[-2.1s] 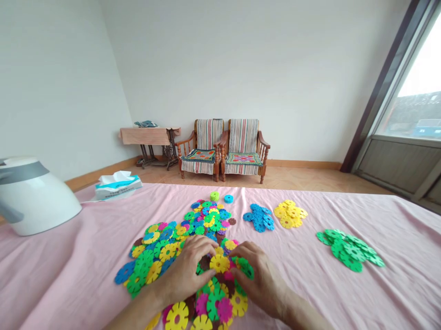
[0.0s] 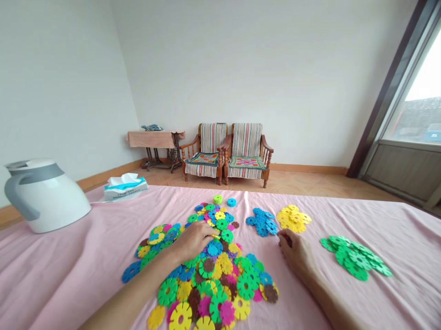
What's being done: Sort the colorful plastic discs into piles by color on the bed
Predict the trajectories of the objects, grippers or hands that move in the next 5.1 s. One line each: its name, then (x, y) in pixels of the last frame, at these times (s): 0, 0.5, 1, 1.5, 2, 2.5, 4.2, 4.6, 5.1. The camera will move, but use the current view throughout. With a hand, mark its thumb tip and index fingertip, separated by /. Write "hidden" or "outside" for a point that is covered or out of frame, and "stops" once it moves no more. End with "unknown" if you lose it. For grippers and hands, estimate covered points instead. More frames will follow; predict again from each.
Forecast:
yellow plastic disc: (215, 235) (226, 240) (268, 233) (290, 226) hidden hidden hidden hidden hidden
left hand: (213, 238)/(221, 240) (224, 239)/(227, 241) (225, 241)/(229, 240) (220, 238)/(224, 239) (218, 238)/(223, 240) (217, 237)/(222, 239) (203, 229)/(207, 232) stops
right hand: (280, 236)/(276, 238) (268, 239)/(263, 241) (268, 233)/(271, 243) (298, 229)/(294, 225) (286, 222)/(278, 218) (252, 228)/(264, 212) (304, 218)/(304, 218) (293, 218)/(290, 217) (245, 329)/(232, 292)

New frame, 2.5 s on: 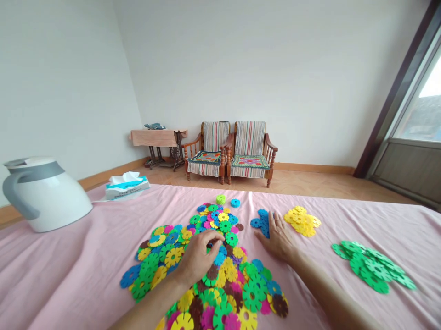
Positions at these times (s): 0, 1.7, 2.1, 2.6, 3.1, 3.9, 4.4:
yellow plastic disc: (247, 320) (247, 320) (247, 320) (247, 320) (271, 284) (296, 245) (309, 221)
left hand: (220, 241)/(226, 243) (205, 232)/(209, 234) stops
right hand: (257, 230)/(269, 213) (314, 221)/(313, 221) (302, 221)/(298, 220) outside/(237, 302) (245, 302)/(246, 315) (297, 237)/(297, 241) (317, 215)/(317, 216)

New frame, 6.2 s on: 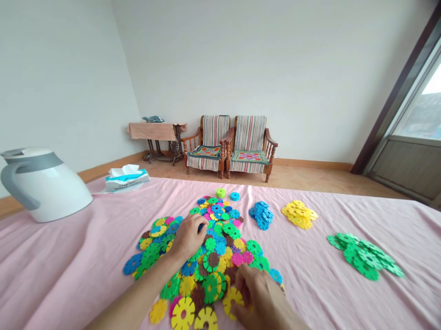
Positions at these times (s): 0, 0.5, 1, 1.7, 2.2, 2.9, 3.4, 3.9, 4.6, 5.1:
yellow plastic disc: (233, 302) (299, 216) hidden hidden hidden hidden hidden hidden hidden hidden
yellow plastic disc: hidden hidden hidden hidden (230, 303) (241, 281) (271, 245) (298, 220) hidden hidden
yellow plastic disc: (183, 313) (183, 313) (183, 313) (183, 313) (183, 313) (183, 313) (183, 313) (183, 313) (179, 323) (239, 266)
yellow plastic disc: (206, 320) (206, 320) (206, 320) (206, 320) (206, 320) (206, 320) (206, 320) (206, 320) (231, 309) (248, 302)
right hand: (242, 307)/(240, 294) (299, 211)/(302, 218) unknown

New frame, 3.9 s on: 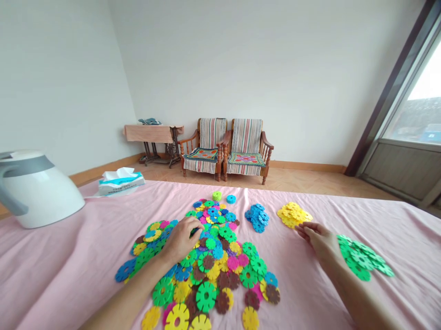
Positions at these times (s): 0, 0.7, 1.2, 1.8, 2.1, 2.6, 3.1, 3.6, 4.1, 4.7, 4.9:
yellow plastic disc: (177, 319) outside (235, 270) (250, 259) (291, 223) hidden hidden hidden hidden hidden hidden
yellow plastic disc: (201, 324) (226, 314) (244, 307) (250, 308) stops
green plastic disc: hidden hidden hidden hidden (261, 276) (261, 276) (260, 274) (318, 234) hidden hidden hidden
green plastic disc: hidden hidden hidden hidden hidden hidden hidden (260, 268) (260, 268) (260, 268) (276, 248)
left hand: (201, 229)/(205, 232) (201, 230)/(205, 232) (201, 230)/(205, 233) (201, 230)/(205, 232) (204, 230)/(209, 232) (239, 320)/(242, 307) (243, 307)/(244, 301) (240, 297)/(243, 300) (238, 293)/(241, 297) (236, 290)/(233, 302) (235, 290)/(233, 301)
right hand: (299, 223)/(303, 224) outside (239, 278)/(222, 267) (251, 253)/(246, 260) (292, 222)/(291, 226) (277, 253)/(273, 256) (260, 280)/(252, 274) (316, 235)/(314, 233) (311, 239)/(307, 239) (261, 266)/(257, 273) (278, 249)/(273, 254)

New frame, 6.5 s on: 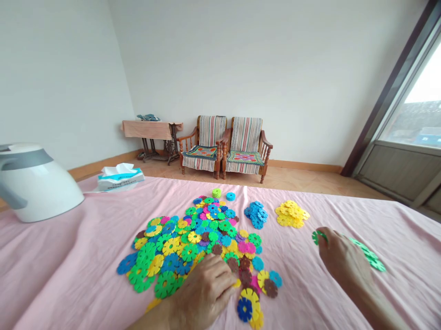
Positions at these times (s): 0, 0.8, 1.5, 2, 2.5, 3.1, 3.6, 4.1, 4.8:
green plastic disc: (319, 237) (323, 255) stops
yellow plastic disc: hidden hidden hidden hidden hidden (220, 256) (259, 242) hidden hidden
purple plastic disc: hidden hidden hidden hidden hidden (224, 263) (231, 303) stops
left hand: (236, 285)/(237, 294) (224, 271)/(225, 283) (223, 267)/(227, 278) (223, 268)/(227, 280) (202, 244)/(204, 235) (219, 254)/(222, 260) (219, 256)/(223, 258) (214, 251)/(218, 258) (208, 230)/(216, 226)
right hand: (319, 236)/(315, 236) (258, 317)/(244, 297) unknown

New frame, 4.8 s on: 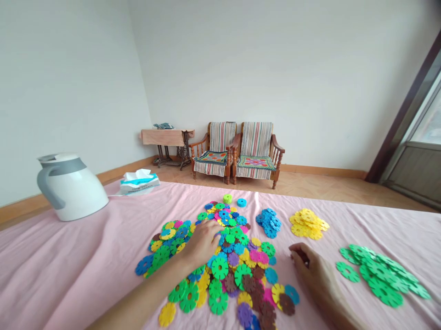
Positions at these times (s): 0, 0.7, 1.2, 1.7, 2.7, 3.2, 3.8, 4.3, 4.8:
yellow plastic disc: hidden hidden hidden hidden hidden (225, 240) (259, 259) (317, 223) (322, 222)
left hand: (219, 236)/(227, 232) (234, 236)/(236, 236) (223, 203)/(220, 199) (220, 212)/(218, 211) (217, 236)/(222, 236) (226, 252)/(228, 240) (250, 259)/(254, 260) (219, 265)/(221, 271) (208, 254)/(212, 256)
right hand: (293, 253)/(289, 252) (294, 255)/(288, 252) (293, 254)/(288, 253) (293, 255)/(287, 253) (293, 254)/(288, 252) (293, 255)/(288, 252) (261, 268)/(258, 271) (324, 225)/(322, 228) (331, 222)/(330, 222)

